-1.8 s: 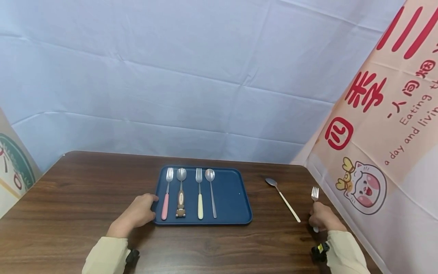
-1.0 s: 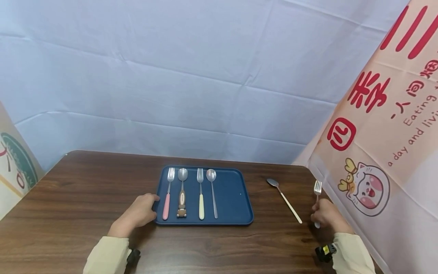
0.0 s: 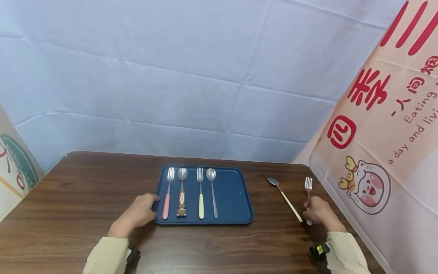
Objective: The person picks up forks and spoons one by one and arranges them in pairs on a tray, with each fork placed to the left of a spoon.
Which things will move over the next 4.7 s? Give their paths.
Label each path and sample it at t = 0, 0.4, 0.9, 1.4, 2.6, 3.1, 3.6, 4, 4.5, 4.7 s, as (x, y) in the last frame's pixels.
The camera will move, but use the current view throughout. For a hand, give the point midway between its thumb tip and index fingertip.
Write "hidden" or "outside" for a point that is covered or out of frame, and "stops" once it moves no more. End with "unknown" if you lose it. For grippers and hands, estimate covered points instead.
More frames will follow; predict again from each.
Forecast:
fork with light blue handle: (309, 200) (300, 198) (290, 196) (280, 195) (257, 193) (250, 192) (243, 192) (237, 193) (231, 194) (229, 194)
right hand: (311, 211) (302, 209) (292, 208) (284, 206) (261, 205) (254, 204) (246, 205) (240, 205) (234, 206) (232, 205)

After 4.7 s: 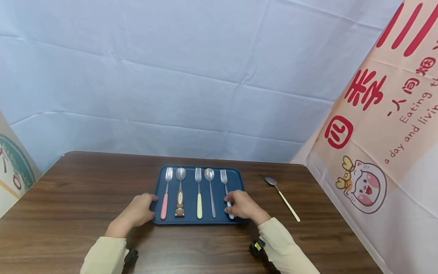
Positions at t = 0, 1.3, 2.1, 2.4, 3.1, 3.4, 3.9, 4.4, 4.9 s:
right hand: (230, 205) (231, 206) (235, 209) (235, 209) (247, 208) (255, 205) (265, 205) (272, 204) (282, 201)

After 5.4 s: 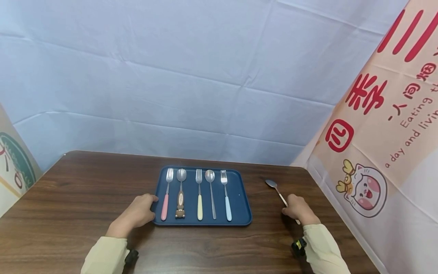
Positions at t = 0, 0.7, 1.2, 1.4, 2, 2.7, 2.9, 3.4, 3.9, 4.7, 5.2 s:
spoon with slim cream handle: (283, 200) (284, 201) (284, 199) (284, 200) (284, 199) (288, 196) (287, 195) (284, 193) (277, 193) (261, 196) (253, 195)
right hand: (292, 209) (297, 209) (297, 209) (298, 209) (298, 210) (299, 206) (297, 204) (295, 203) (287, 203) (271, 206) (264, 206)

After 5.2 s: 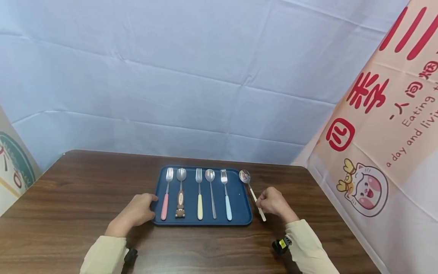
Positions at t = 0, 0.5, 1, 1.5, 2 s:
spoon with slim cream handle: (253, 196) (249, 194) (241, 194) (239, 195) (237, 195)
right hand: (265, 205) (259, 203) (251, 203) (246, 205) (245, 206)

